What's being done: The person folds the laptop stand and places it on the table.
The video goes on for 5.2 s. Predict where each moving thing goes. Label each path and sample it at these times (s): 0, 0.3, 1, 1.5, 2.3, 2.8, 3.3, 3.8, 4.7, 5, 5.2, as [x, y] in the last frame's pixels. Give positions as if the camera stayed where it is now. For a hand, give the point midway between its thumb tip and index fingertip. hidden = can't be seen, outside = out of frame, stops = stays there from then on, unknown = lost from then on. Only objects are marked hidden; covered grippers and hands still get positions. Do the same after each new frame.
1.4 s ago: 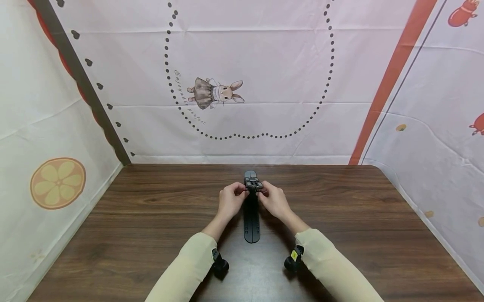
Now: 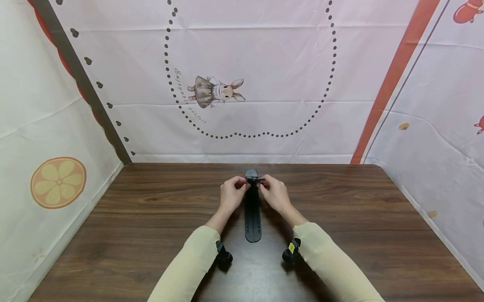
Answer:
left hand: [246, 183] [245, 182] [244, 179] [245, 178] [245, 182] [244, 185] [244, 190] [244, 192] [243, 196] stops
right hand: [256, 184] [257, 183] [257, 181] [256, 178] [257, 183] [255, 185] [255, 189] [255, 192] [255, 195] stops

